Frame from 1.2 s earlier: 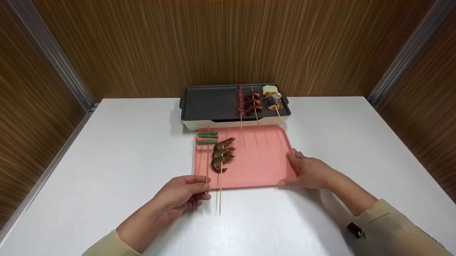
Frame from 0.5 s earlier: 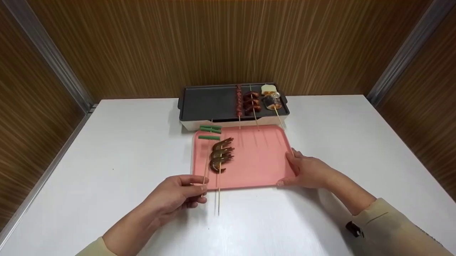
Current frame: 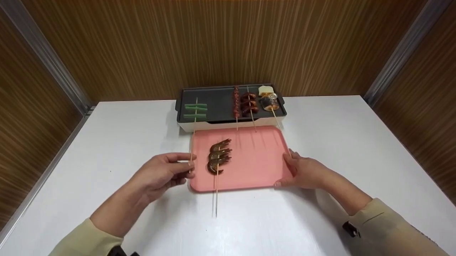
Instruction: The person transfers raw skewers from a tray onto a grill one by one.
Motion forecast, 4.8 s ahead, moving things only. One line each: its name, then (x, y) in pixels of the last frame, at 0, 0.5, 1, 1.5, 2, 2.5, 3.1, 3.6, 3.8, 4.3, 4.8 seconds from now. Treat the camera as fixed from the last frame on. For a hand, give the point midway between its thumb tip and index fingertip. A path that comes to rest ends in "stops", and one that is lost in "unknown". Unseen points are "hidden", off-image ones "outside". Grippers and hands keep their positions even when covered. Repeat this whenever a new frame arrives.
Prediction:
green vegetable skewer: (195, 113) (192, 96) (189, 93) (190, 97) (191, 101) stops
shrimp skewer: (219, 159) (219, 159) (219, 159) (219, 159) (219, 159) (219, 159) (219, 159) (219, 158) (218, 157) (216, 157) (210, 143)
left hand: (199, 159) (196, 139) (196, 129) (196, 128) (197, 130) (196, 156) (218, 187) (222, 188) (222, 188) (218, 187) (212, 178)

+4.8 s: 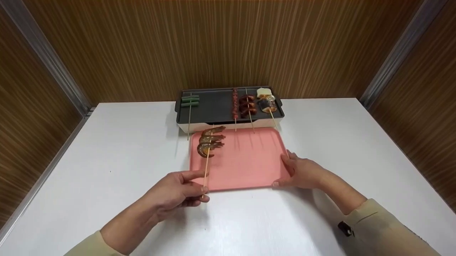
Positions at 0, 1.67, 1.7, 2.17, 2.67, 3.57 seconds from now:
shrimp skewer: (209, 143) (213, 102) stops
left hand: (211, 178) (222, 123) (222, 123) (220, 124) (208, 133) unknown

